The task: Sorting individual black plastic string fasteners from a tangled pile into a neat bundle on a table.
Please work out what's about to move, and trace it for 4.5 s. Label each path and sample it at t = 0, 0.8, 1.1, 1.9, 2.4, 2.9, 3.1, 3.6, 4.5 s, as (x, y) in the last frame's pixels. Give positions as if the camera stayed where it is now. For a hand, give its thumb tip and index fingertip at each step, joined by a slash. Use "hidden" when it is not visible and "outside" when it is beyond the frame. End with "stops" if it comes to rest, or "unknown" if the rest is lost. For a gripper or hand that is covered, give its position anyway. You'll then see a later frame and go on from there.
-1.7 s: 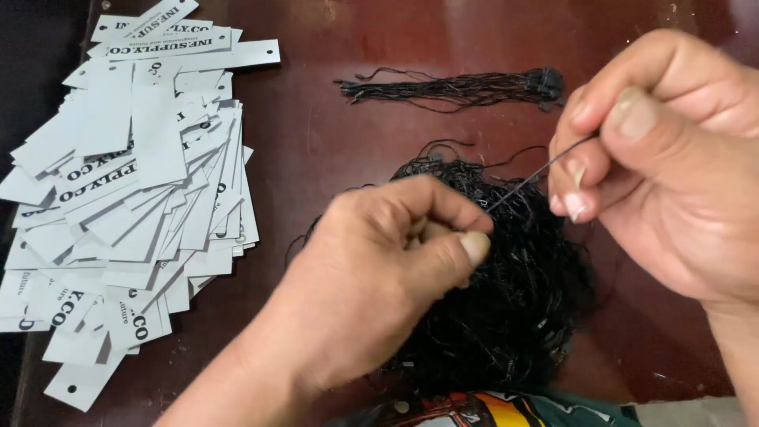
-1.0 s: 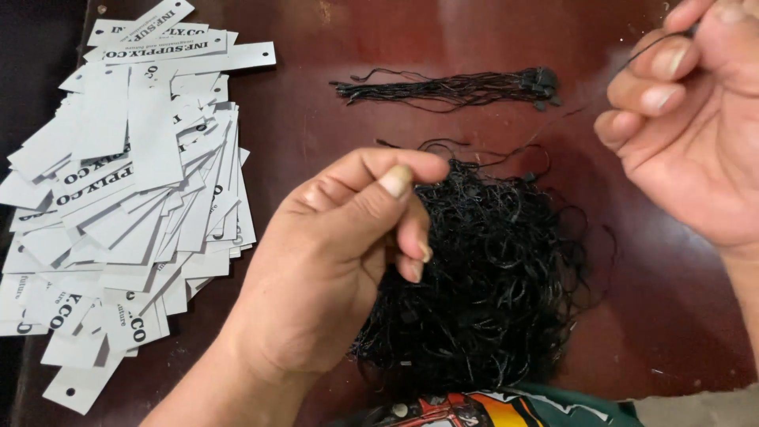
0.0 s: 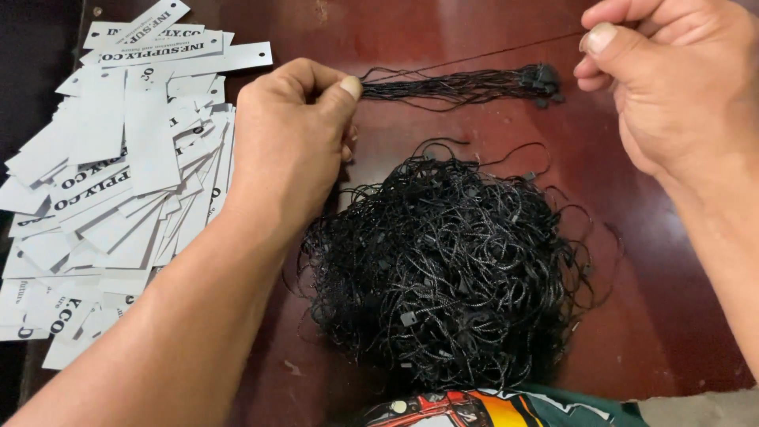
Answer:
black plastic string fastener: (472, 57) (465, 60) (461, 74) hidden hidden hidden hidden hidden hidden
left hand: (355, 83)/(359, 105) (353, 68)/(362, 78) (359, 73)/(364, 79) (392, 98)/(367, 55) (374, 85)/(363, 75) (371, 106)/(385, 91) (447, 199)/(451, 183) (501, 245)/(477, 235) (473, 205)/(462, 220)
right hand: (583, 32)/(588, 22) (570, 61)/(564, 50) (566, 65)/(556, 60) (536, 105)/(529, 55) (545, 89)/(531, 62) (514, 207)/(492, 174) (466, 243)/(475, 244) (504, 215)/(511, 201) (544, 188)/(560, 137)

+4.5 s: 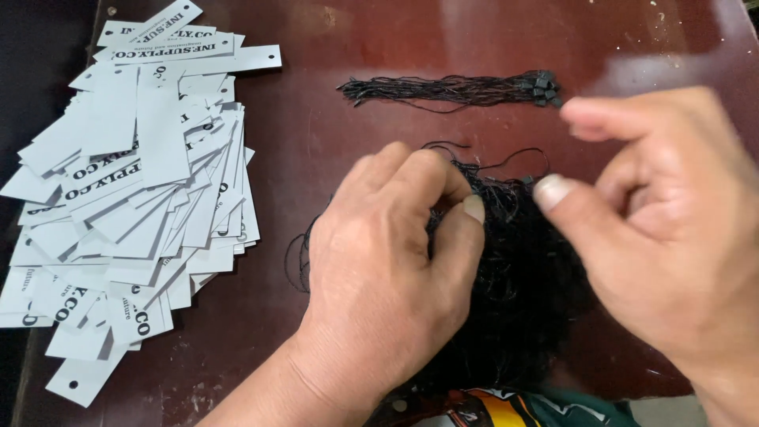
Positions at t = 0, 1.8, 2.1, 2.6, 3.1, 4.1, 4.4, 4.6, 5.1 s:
black plastic string fastener: hidden (682, 156) (653, 159) (740, 202) (736, 88) (485, 154) (453, 153) (453, 147) (455, 120)
left hand: (471, 205)/(460, 220) (524, 247)/(511, 260) (528, 251)/(523, 265) (620, 267)/(621, 271) (504, 239)/(505, 240) (403, 131)/(439, 154) (349, 124)/(385, 149) (345, 123)/(355, 149) (340, 103)/(344, 119)

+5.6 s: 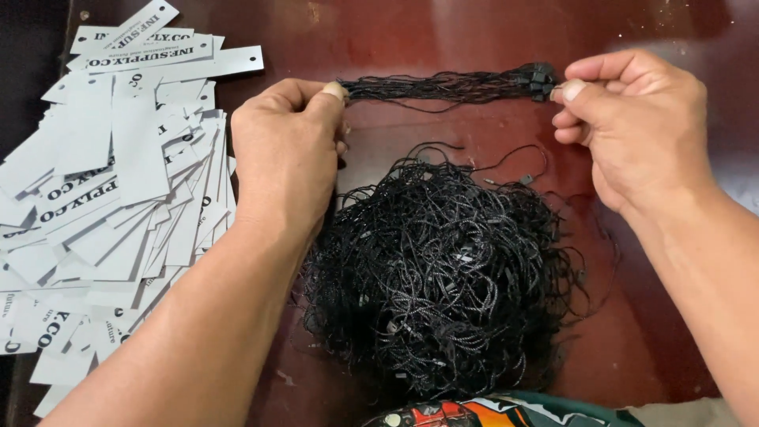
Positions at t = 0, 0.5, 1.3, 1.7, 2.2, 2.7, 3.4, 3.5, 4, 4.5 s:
black plastic string fastener: (451, 91) (460, 70) (451, 74) (453, 73) hidden hidden hidden hidden hidden hidden
left hand: (338, 91)/(350, 109) (350, 70)/(354, 86) (334, 74)/(343, 85) (326, 77)/(336, 81) (394, 154)/(395, 168) (473, 254)/(450, 252) (427, 215)/(420, 197) (422, 209)/(417, 199) (414, 206)/(413, 202) (379, 204)/(369, 211)
right hand: (559, 82)/(571, 73) (567, 62)/(574, 55) (555, 70)/(550, 63) (556, 66)/(549, 59) (560, 149)/(539, 140) (498, 223)/(479, 219) (507, 217)/(504, 206) (508, 212)/(508, 212) (518, 212)/(524, 209) (525, 213)/(529, 208)

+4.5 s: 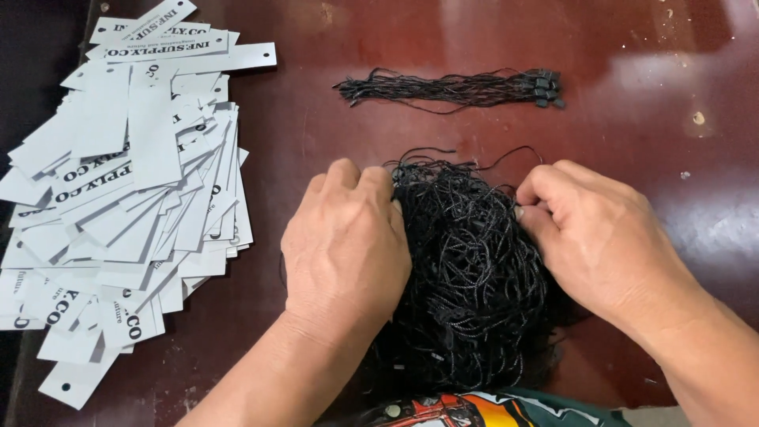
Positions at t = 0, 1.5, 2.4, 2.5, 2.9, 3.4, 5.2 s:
black plastic string fastener: hidden hidden hidden hidden (588, 180) (552, 180) (666, 96)
left hand: (385, 198)/(375, 205) (525, 239)/(525, 213) (521, 231)/(503, 215) (527, 234)/(505, 216) (495, 233)/(487, 232) (581, 242)/(565, 127) (575, 189)/(570, 223)
right hand: (527, 214)/(531, 210) (538, 218)/(541, 211) (532, 208)/(532, 214) (531, 211)/(535, 220) (642, 151)/(631, 145) (598, 159)/(587, 149) outside

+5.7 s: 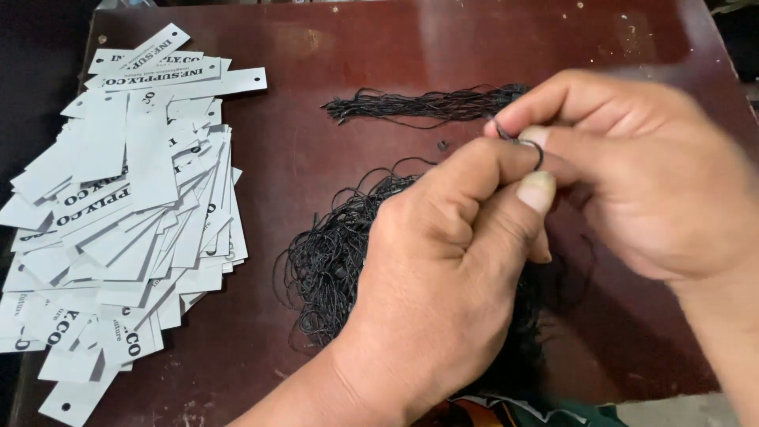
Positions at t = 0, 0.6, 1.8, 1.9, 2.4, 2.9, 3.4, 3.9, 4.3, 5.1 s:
black plastic string fastener: (530, 144) (505, 139) (431, 131) (433, 116) (439, 108) (440, 99) (443, 85) (497, 132) (555, 182) (435, 183)
left hand: (542, 182)/(552, 205) (510, 163)/(549, 160) (321, 142)/(322, 164) (322, 127)/(330, 143) (311, 100)/(315, 118) (397, 155)/(389, 166) (293, 112)/(278, 130) (246, 127)/(241, 157) (389, 174)/(388, 208) (350, 181)/(358, 212)
right hand: (517, 147)/(502, 125) (506, 184)/(492, 184) (546, 119)/(560, 104) (547, 94)/(557, 81) (569, 104)/(588, 94) (508, 202)/(511, 114) (556, 157)/(518, 158) (555, 184)/(528, 192) (568, 236)/(518, 209) (523, 169)/(508, 180)

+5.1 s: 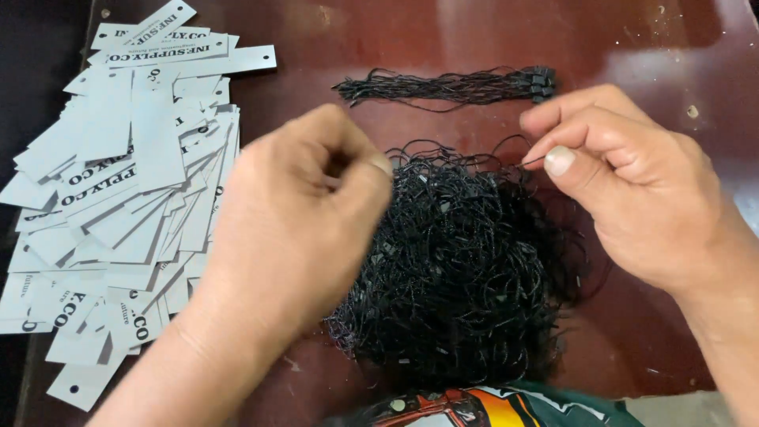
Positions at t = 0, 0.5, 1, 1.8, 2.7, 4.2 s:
black plastic string fastener: (457, 167) (448, 127) (459, 105) hidden (459, 111) (451, 88)
left hand: (368, 164)/(376, 197) (332, 116)/(338, 137) (344, 105)/(353, 115) (480, 76)/(470, 95) (349, 116)/(354, 130) (346, 89)/(342, 101)
right hand: (549, 154)/(532, 166) (582, 135)/(566, 138) (561, 100)/(567, 88) (488, 92)/(477, 93) (566, 104)/(556, 93) (559, 82)/(558, 80)

